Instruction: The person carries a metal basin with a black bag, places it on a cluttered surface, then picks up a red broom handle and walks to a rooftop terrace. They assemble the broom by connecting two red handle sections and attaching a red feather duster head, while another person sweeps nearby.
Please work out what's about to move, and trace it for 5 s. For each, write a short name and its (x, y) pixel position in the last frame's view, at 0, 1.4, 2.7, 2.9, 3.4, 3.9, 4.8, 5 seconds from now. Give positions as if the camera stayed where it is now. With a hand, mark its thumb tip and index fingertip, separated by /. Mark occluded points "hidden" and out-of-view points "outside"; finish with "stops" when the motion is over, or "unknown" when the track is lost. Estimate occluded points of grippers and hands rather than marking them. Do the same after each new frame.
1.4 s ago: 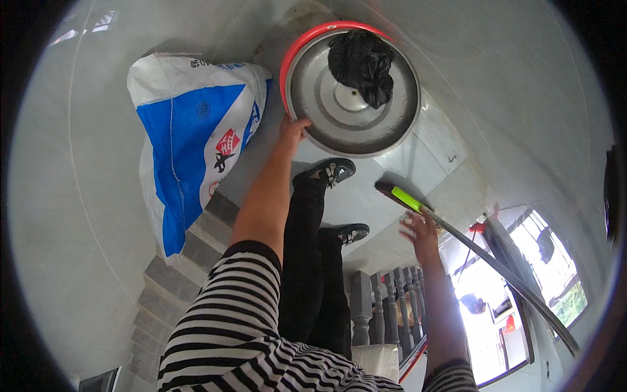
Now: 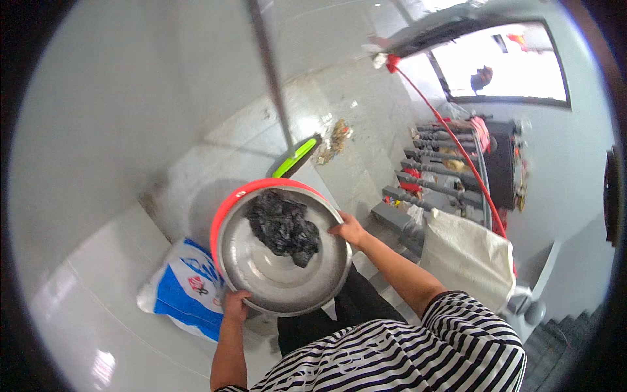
stack of basins with metal top and black bag: (283, 250) (335, 249) (372, 238) (380, 227) (365, 186) (423, 132) (444, 103) (445, 109)
left hand: (248, 295)/(246, 283) (235, 286)/(240, 269) (284, 247)/(292, 239) (283, 234)/(288, 224) (247, 195)/(246, 184) (350, 112)/(341, 109) (424, 65)/(422, 65) (432, 72)/(430, 72)
right hand: (329, 231)/(327, 215) (421, 257)/(416, 228) (437, 263)/(447, 231) (442, 256)/(455, 223) (431, 217)/(439, 181) (465, 166)/(466, 146) (454, 142)/(449, 138) (452, 150)/(448, 146)

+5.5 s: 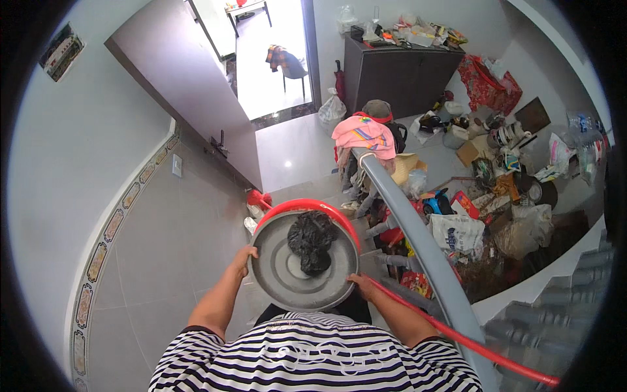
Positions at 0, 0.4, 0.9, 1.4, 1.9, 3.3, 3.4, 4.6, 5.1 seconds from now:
stack of basins with metal top and black bag: (305, 258) (294, 260) (302, 258) (301, 251) (293, 247) (287, 205) (287, 199) (293, 165) (301, 149)
left hand: (255, 259)/(257, 256) (244, 274)/(247, 271) (248, 272)/(248, 266) (238, 271)/(236, 270) (236, 278)/(238, 275) (251, 221)/(250, 221) (255, 215)/(254, 215) (262, 174)/(265, 168) (271, 153)/(272, 152)
right hand: (349, 281)/(344, 278) (338, 270)/(336, 266) (346, 269)/(340, 267) (354, 256)/(347, 251) (345, 243)/(344, 231) (318, 208)/(320, 203) (320, 203)/(321, 198) (333, 165)/(336, 165) (346, 157)/(349, 157)

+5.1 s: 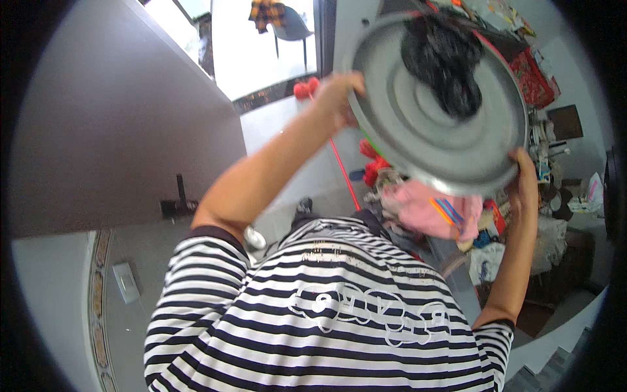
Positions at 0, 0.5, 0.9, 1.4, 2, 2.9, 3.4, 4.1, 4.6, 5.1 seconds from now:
stack of basins with metal top and black bag: (438, 103) (362, 143) (290, 121) (338, 110) (399, 120) (416, 112) (435, 119) (452, 146) (468, 147) (483, 153)
left hand: (363, 91)/(364, 88) (295, 115)/(300, 116) (243, 103)/(248, 104) (304, 74)/(310, 77) (344, 58)/(349, 61) (400, 59)/(406, 62) (445, 68)/(445, 73) (466, 102)/(465, 104) (477, 104)/(475, 107) (490, 111)/(487, 113)
right hand: (517, 150)/(510, 150) (417, 146)/(415, 150) (347, 129)/(345, 128) (375, 117)/(376, 118) (411, 101)/(418, 106) (445, 110)/(446, 119) (458, 122)/(458, 128) (471, 151)/(469, 155) (491, 155)/(488, 159) (509, 159)/(505, 165)

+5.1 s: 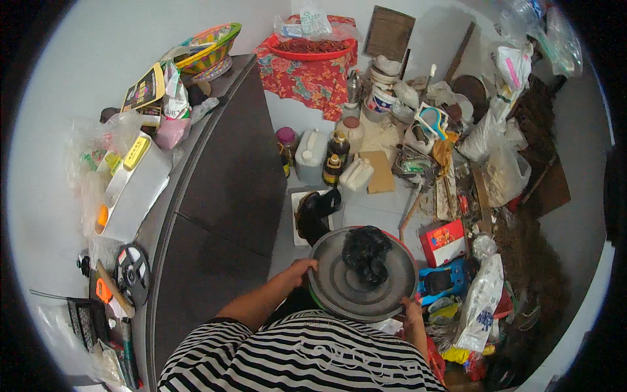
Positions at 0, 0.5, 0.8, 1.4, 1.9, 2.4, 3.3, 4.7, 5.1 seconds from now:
stack of basins with metal top and black bag: (362, 273) (351, 224) (349, 187) (335, 66) (307, 42) (308, 42) (308, 42) hidden hidden
left hand: (316, 267)/(317, 267) (302, 213)/(303, 215) (299, 176)/(302, 178) (303, 46)/(301, 47) (286, 26)/(287, 27) (313, 184)/(309, 185) (295, 325)/(289, 322) outside outside
right hand: (401, 298)/(402, 294) (390, 226)/(390, 228) (391, 185)/(392, 184) (380, 58)/(380, 59) (345, 37)/(343, 39) (355, 58)/(347, 62) (281, 203)/(284, 207) (143, 255)/(144, 252) (175, 335)/(178, 330)

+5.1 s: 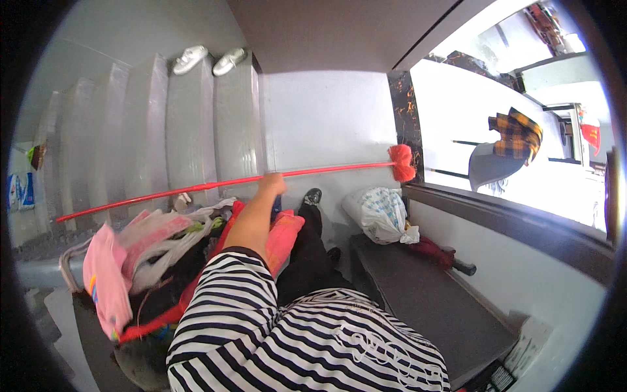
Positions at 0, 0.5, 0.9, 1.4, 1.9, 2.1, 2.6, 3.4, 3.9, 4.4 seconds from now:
long red-handled duster broom: (230, 182) (256, 179) (257, 171) (267, 96) (383, 54) (392, 44) (454, 29) (555, 58) (576, 73) (571, 63)
left hand: (279, 186)/(277, 182) (247, 190)/(247, 183) (249, 180)/(247, 179) (238, 109)/(237, 108) (344, 65)/(340, 67) (363, 57)/(359, 58) (421, 41)/(422, 43) (540, 65)/(540, 69) (566, 79)/(568, 82) (564, 68)/(565, 72)
right hand: (428, 329)/(427, 326) (424, 325)/(422, 324) (415, 311)/(412, 310) (420, 226)/(415, 223) (457, 152)/(451, 151) (461, 136)/(456, 136) (466, 127)/(461, 128) (527, 108)/(522, 105) (532, 113)/(527, 114) (537, 119)/(532, 122)

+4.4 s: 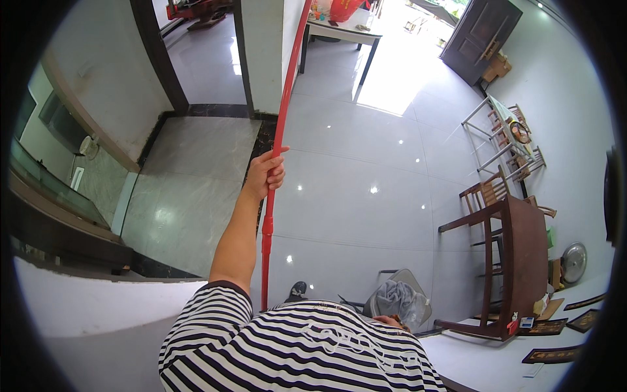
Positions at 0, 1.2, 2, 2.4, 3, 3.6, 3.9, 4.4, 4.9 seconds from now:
long red-handled duster broom: (274, 167) (307, 139) (336, 131) (381, 120) (381, 130) (405, 89) (422, 87) (427, 86) (439, 74)
left hand: (281, 158)/(289, 150) (317, 128)/(322, 124) (351, 122)/(356, 117) (381, 129)/(383, 120) (331, 177)/(330, 176) (372, 128)/(370, 130) (397, 126)/(394, 127) (409, 114)/(407, 115) (427, 96)/(426, 96)
right hand: (375, 322)/(374, 319) (353, 132)/(350, 134) (345, 119)/(342, 119) (389, 100)/(382, 104) (404, 128)/(402, 128) (443, 249)/(440, 250) (456, 169)/(455, 171) (461, 138)/(459, 140) (476, 170)/(475, 170)

